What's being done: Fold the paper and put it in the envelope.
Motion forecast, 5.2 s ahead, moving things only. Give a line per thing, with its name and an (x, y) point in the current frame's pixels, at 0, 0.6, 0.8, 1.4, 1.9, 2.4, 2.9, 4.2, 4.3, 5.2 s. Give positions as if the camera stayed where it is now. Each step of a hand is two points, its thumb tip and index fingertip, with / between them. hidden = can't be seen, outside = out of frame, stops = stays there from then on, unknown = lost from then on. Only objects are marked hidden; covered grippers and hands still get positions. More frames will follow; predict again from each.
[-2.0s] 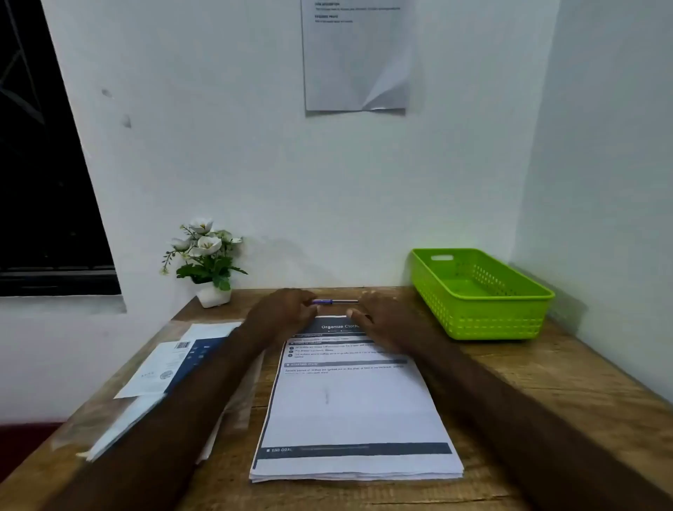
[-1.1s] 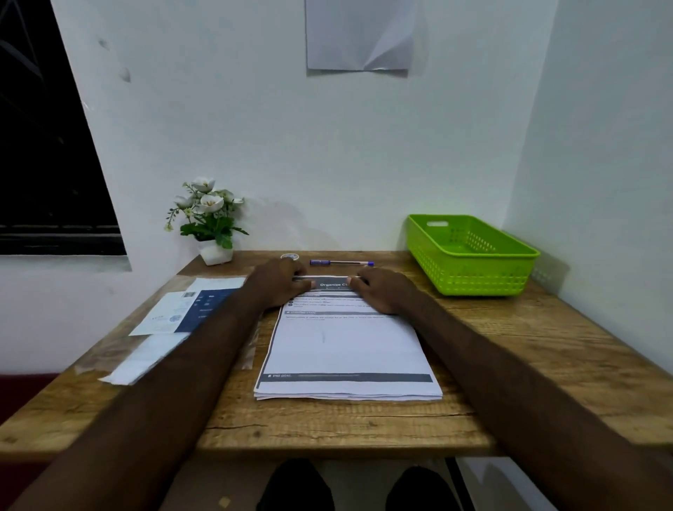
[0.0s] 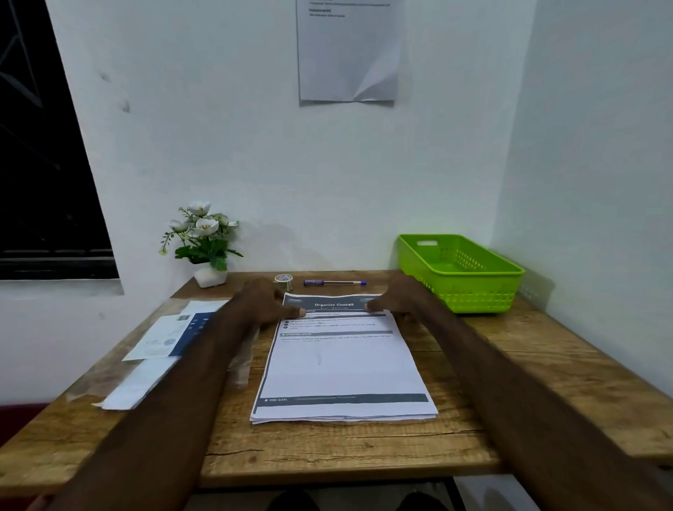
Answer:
printed paper sheet: (339, 351) (339, 349) (334, 332) (324, 274) (328, 284) (329, 284) (326, 287) (324, 289) (323, 290) (319, 274)
left hand: (305, 310)/(288, 305) (305, 312)/(285, 290) (304, 286)/(279, 269) (290, 245)/(296, 243) (284, 242)/(296, 246) (261, 223)/(296, 237) (288, 238)/(295, 239) (273, 228)/(287, 235) (274, 230)/(288, 235) (274, 250)/(291, 251)
right hand: (368, 307)/(382, 294) (368, 302)/(381, 297) (369, 272)/(384, 278) (380, 222)/(378, 217) (381, 224)/(373, 212) (393, 250)/(367, 227) (398, 218)/(378, 198) (372, 229)/(370, 233) (374, 229)/(369, 233) (376, 242)/(364, 230)

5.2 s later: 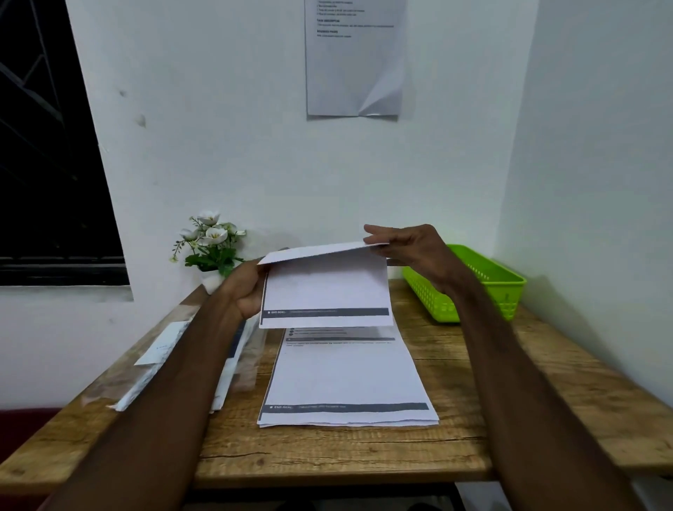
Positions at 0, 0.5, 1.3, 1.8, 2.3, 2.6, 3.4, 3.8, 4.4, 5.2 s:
printed paper sheet: (326, 282) (325, 287) (328, 294) (322, 290) (328, 281) (334, 276) (321, 284) (329, 290) (323, 284) (333, 316)
left hand: (282, 259)/(298, 259) (286, 257)/(296, 257) (300, 253)/(310, 252) (281, 248)/(290, 248) (294, 261)/(300, 260) (292, 277)/(297, 279) (282, 266)/(286, 269) (293, 262)/(302, 261) (282, 255)/(290, 255) (288, 296)/(280, 301)
right hand: (381, 252)/(369, 240) (383, 271)/(368, 259) (317, 245)/(324, 258) (370, 252)/(370, 254) (371, 250)/(369, 249) (378, 251)/(374, 248) (392, 282)/(367, 275) (330, 249)/(329, 258) (357, 268)/(366, 279) (380, 298)/(391, 304)

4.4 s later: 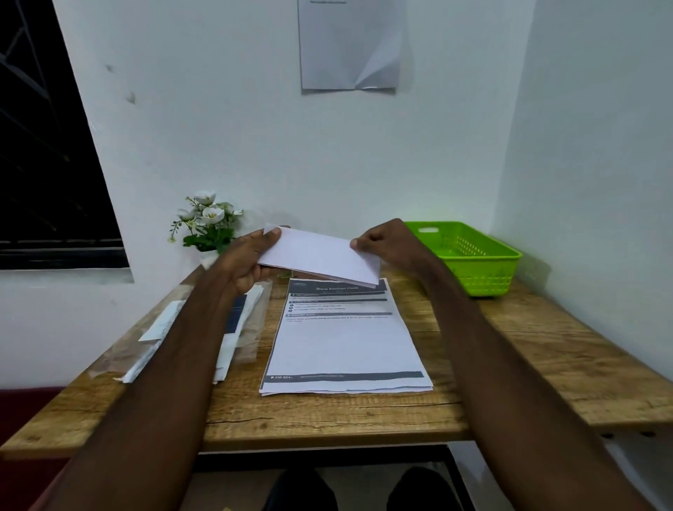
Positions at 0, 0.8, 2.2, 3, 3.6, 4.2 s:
printed paper sheet: (320, 256) (330, 289) (337, 308) stops
long white envelope: (141, 362) (141, 362) (141, 362) (157, 366) (162, 350) (162, 368)
left hand: (279, 233)/(288, 233) (287, 274)/(279, 279) (193, 270)/(189, 280) (192, 263)/(184, 286) (196, 266)/(190, 286) (197, 266)/(191, 287)
right hand: (354, 245)/(363, 256) (377, 274)/(388, 280) (230, 338)/(238, 333) (212, 376)/(215, 372) (219, 329)/(221, 325) (212, 383)/(209, 376)

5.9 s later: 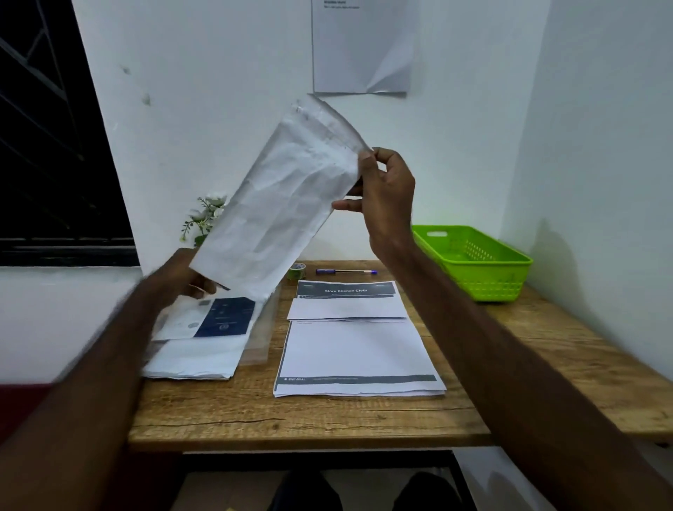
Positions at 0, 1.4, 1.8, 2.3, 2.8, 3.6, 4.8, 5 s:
printed paper sheet: (347, 308) (347, 308) (347, 308) (363, 310) (365, 307) (367, 261) (375, 288) (367, 286)
long white envelope: (282, 195) (267, 310) (267, 314) (266, 314) (266, 314) (263, 314) (252, 311) (248, 308)
left hand: (218, 253)/(223, 271) (216, 274)/(209, 269) (307, 302)/(299, 302) (327, 325)/(303, 318) (327, 326)/(304, 319) (328, 323)/(308, 316) (310, 306)/(302, 310) (310, 302)/(303, 306)
right hand: (367, 156)/(362, 161) (339, 306)/(332, 303) (389, 285)/(379, 284) (380, 319)/(394, 303) (381, 316)/(389, 295) (403, 233)/(399, 234) (411, 259)/(411, 262) (404, 256)/(403, 263)

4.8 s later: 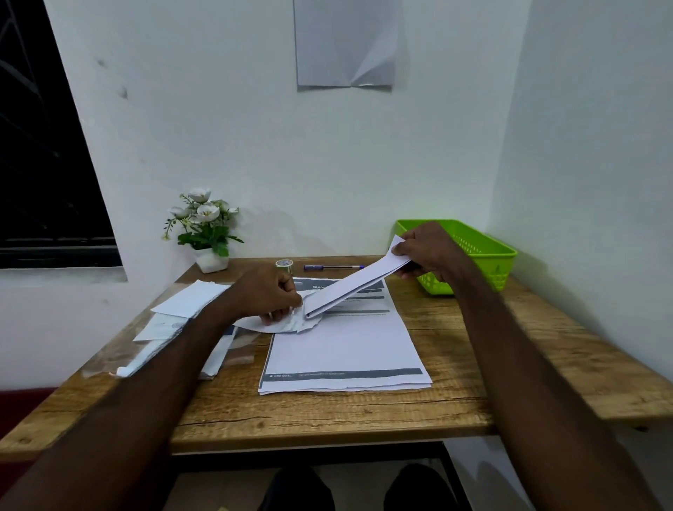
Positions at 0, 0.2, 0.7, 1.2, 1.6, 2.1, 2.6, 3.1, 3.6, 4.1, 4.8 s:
printed paper sheet: (355, 281) (348, 279) (344, 295) (332, 302) (336, 303) (329, 314) hidden hidden hidden hidden hidden
long white envelope: (238, 309) (233, 306) (231, 304) (237, 301) (242, 299) (249, 299) stops
left hand: (297, 302)/(289, 307) (296, 298)/(289, 302) (291, 295)/(287, 300) (302, 290)/(295, 297) (302, 283)/(296, 291) (315, 288)/(307, 295) (314, 291)/(308, 300) (323, 303)/(319, 310) (312, 312)/(316, 310) stops
right hand: (397, 253)/(398, 256) (391, 250)/(389, 258) (390, 278)/(390, 290) (361, 292)/(364, 302) (350, 296)/(355, 300) (322, 296)/(331, 305) (342, 286)/(349, 288) (346, 312)/(347, 309) (324, 305)/(325, 301) (324, 303)/(322, 299) (321, 311)/(328, 292)

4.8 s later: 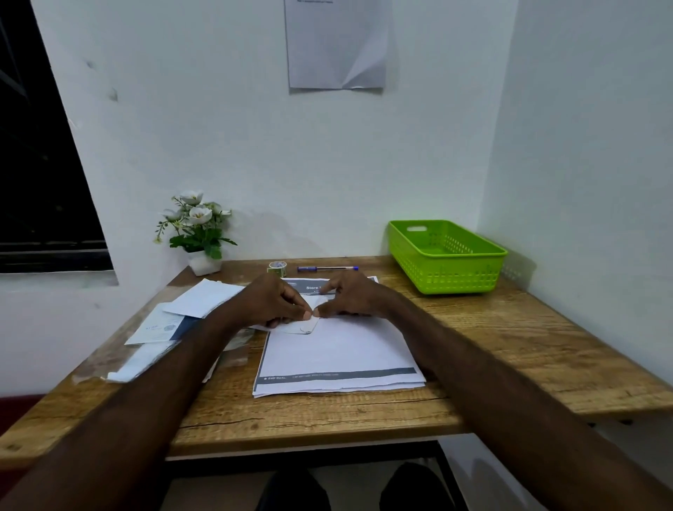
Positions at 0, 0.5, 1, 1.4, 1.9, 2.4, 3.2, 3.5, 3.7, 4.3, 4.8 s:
long white envelope: (243, 306) (244, 307) (242, 305) (240, 305) (236, 309) (232, 310) (238, 295) (227, 290) (239, 298) (316, 324) (319, 342)
left hand: (308, 314)/(310, 312) (319, 304)/(313, 296) (322, 302)/(308, 301) (321, 298)/(306, 299) (321, 288)/(295, 295) (319, 297)/(300, 296) (313, 261)/(308, 263) (296, 240)/(294, 242) (280, 226)/(278, 228) (292, 269)/(287, 272) (286, 298)/(281, 304)
right hand: (314, 312)/(321, 293) (314, 314)/(324, 293) (313, 314)/(325, 286) (314, 314)/(326, 284) (314, 313)/(325, 284) (313, 314)/(324, 285) (299, 299)/(302, 300) (300, 294)/(296, 296) (312, 262)/(306, 268) (340, 266)/(344, 274) (341, 285)/(348, 292)

